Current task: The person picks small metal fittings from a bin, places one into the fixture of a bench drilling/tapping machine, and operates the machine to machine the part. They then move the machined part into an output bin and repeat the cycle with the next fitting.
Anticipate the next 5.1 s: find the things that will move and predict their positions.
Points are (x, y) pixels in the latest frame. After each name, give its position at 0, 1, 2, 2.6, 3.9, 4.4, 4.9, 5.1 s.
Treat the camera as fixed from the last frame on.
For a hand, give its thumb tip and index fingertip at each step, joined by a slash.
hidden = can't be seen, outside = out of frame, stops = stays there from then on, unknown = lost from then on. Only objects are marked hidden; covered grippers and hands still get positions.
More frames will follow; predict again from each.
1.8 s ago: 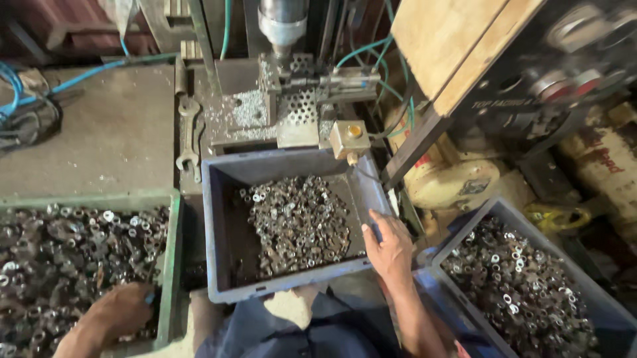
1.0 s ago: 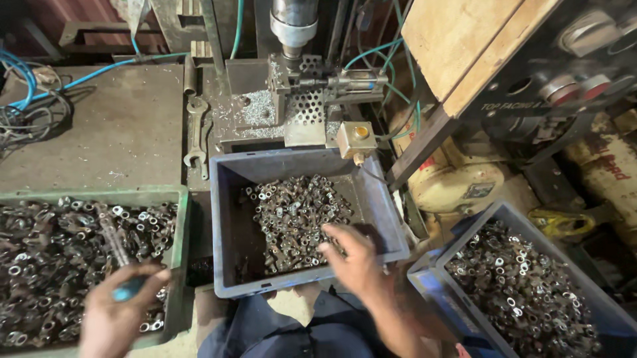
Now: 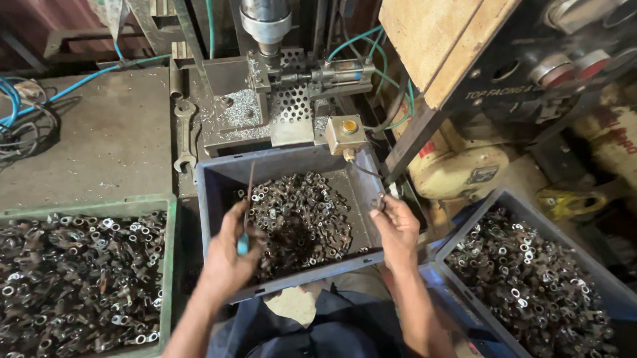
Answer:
blue-handled screwdriver: (247, 211) (240, 165) (246, 204) (243, 191) (128, 234) (257, 224) (259, 230) (243, 235)
small metal fitting: (380, 204) (362, 208) (288, 85) (276, 78) stops
small metal fitting: hidden hidden hidden hidden hidden (287, 239) (314, 240) (359, 211)
left hand: (257, 238)/(244, 203) (251, 173)/(251, 162) (248, 210)/(246, 198) (243, 205)/(243, 194) (152, 254)/(148, 250) (283, 252)/(280, 238) (278, 255)/(277, 241) (255, 263)/(257, 245)
right hand: (373, 212)/(379, 196) (367, 210)/(367, 201) (299, 84)/(299, 84) (347, 134)/(350, 117) (372, 217)/(379, 203) (295, 247)/(287, 228) (319, 235)/(313, 228) (357, 217)/(355, 205)

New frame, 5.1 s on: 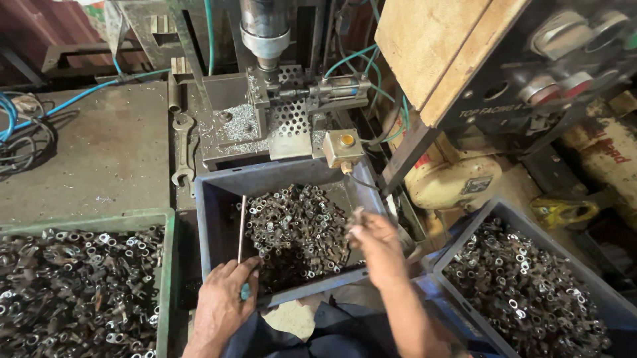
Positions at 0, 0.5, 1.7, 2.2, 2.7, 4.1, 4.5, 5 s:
blue-handled screwdriver: (241, 249) (246, 229) (276, 104) (283, 100) (260, 94) (244, 219) (177, 226) (146, 254)
small metal fitting: (356, 223) (377, 214) (375, 215) (373, 213) (372, 211) (274, 94) stops
left hand: (253, 277)/(255, 258) (244, 248)/(240, 227) (255, 96)/(250, 105) (261, 98)/(256, 102) (255, 106)/(252, 102) (247, 223)/(245, 212) (184, 218)/(179, 211) (146, 281)/(147, 290)
right hand: (355, 229)/(353, 217) (375, 225)/(380, 211) (378, 229)/(378, 220) (377, 223)/(377, 216) (376, 219)/(377, 212) (334, 147)/(346, 126) (342, 180)/(356, 156) (359, 232)/(366, 217)

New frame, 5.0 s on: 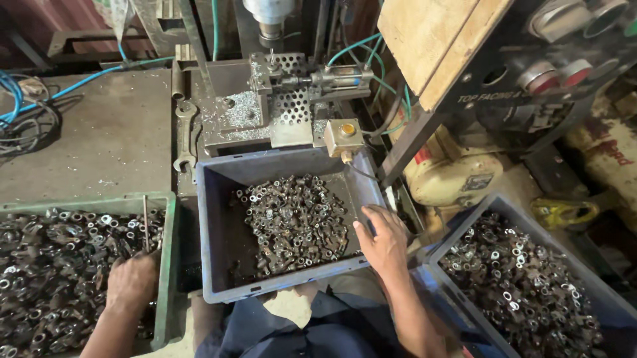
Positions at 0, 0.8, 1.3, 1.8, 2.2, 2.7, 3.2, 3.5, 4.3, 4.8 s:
blue-handled screwdriver: (147, 239) (154, 260) (156, 258) (154, 260) (147, 237) (258, 222) (241, 227) (237, 228) (270, 91) (237, 200)
small metal fitting: (277, 81) (277, 81) (277, 81) (277, 81) (277, 81) (277, 81) (277, 81) (277, 81) (274, 81) (289, 147)
small metal fitting: hidden hidden hidden hidden (194, 248) (295, 244) (380, 207) (372, 205) (365, 209) (334, 167)
left hand: (146, 265)/(147, 274) (143, 294)/(145, 297) (144, 286)/(145, 295) (142, 288)/(147, 288) (193, 260)/(193, 246) (281, 255)/(280, 242) (246, 265)/(236, 222) (243, 233)/(239, 218) (251, 87)/(246, 90) (237, 207)/(234, 196)
right hand: (357, 222)/(365, 208) (357, 224)/(364, 210) (356, 224)/(364, 211) (357, 224)/(364, 212) (292, 252)/(288, 229) (304, 251)/(298, 236) (384, 213)/(381, 200) (374, 216)/(376, 208) (370, 221)/(371, 214) (345, 171)/(341, 164)

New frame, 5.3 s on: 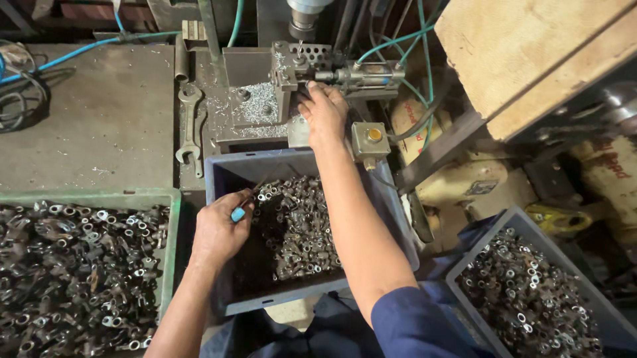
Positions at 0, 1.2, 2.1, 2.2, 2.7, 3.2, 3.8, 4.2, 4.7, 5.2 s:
blue-handled screwdriver: (251, 197) (139, 233) (153, 254) (156, 248) (98, 250) (280, 224) (251, 230) (251, 230) (241, 201) (284, 89)
small metal fitting: hidden hidden hidden hidden (149, 268) (311, 250) (403, 208) (397, 213) (385, 212) (382, 211)
left hand: (249, 204)/(247, 193) (147, 259)/(152, 249) (152, 284)/(151, 285) (149, 282)/(153, 279) (147, 274)/(141, 266) (302, 260)/(301, 250) (257, 262)/(261, 236) (253, 260)/(247, 223) (251, 203)/(248, 192) (261, 83)/(255, 88)
right hand: (314, 84)/(316, 85) (378, 227)/(385, 211) (373, 230)/(382, 210) (363, 234)/(372, 215) (347, 242)/(347, 222) (311, 249)/(300, 243) (398, 218)/(406, 198) (389, 218)/(398, 208) (387, 218)/(388, 210) (384, 220)/(382, 210)

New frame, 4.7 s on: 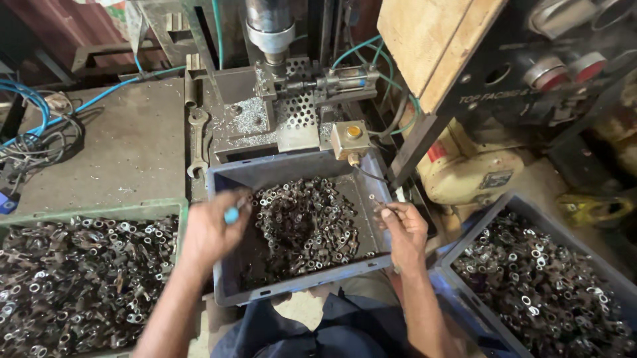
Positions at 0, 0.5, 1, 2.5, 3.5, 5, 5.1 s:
blue-handled screwdriver: (240, 204) (270, 101) (282, 97) (254, 193) (247, 186) (117, 252) (146, 242)
small metal fitting: (378, 205) (376, 204) (373, 204) (292, 89) (282, 86) stops
small metal fitting: hidden hidden hidden hidden hidden (167, 262) (198, 245)
left hand: (248, 205)/(246, 196) (248, 97)/(244, 102) (259, 103)/(257, 99) (252, 207)/(253, 193) (248, 202)/(247, 191) (167, 263)/(160, 256) (197, 255)/(189, 246)
right hand: (385, 213)/(386, 205) (382, 215)/(381, 206) (381, 217)/(381, 206) (299, 96)/(299, 90) (358, 181)/(371, 150) (357, 230)/(361, 212) (331, 242)/(331, 222)

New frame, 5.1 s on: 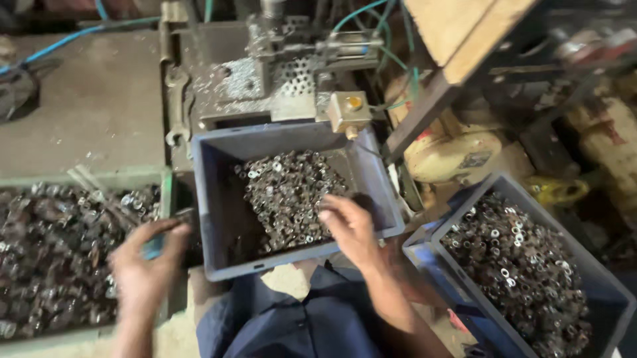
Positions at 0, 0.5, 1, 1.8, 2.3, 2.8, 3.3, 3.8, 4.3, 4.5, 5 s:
blue-handled screwdriver: (124, 214) (250, 193) (231, 193) (246, 211) (239, 169) (269, 62) (249, 55) (240, 171) (244, 165) (244, 167) (202, 177)
small metal fitting: (183, 218) (308, 211) (383, 175) (380, 178) (376, 178) (376, 177) (374, 178) (314, 98) (287, 56) (281, 47) (281, 47)
left hand: (182, 228)/(173, 219) (274, 223)/(274, 210) (241, 227)/(232, 186) (247, 219)/(247, 206) (241, 166)/(241, 156) (245, 60)/(245, 62) (251, 74)/(253, 66) (237, 179)/(239, 167) (241, 179)/(243, 166) (241, 179)/(243, 165) (206, 180)/(203, 160)
right hand: (322, 217)/(322, 197) (314, 223)/(310, 204) (382, 193)/(390, 180) (382, 191)/(387, 182) (376, 187)/(381, 179) (374, 189)/(377, 182) (374, 189)/(375, 182) (324, 108)/(324, 101) (297, 54)/(297, 53) (296, 74)/(297, 62) (349, 139)/(363, 119)

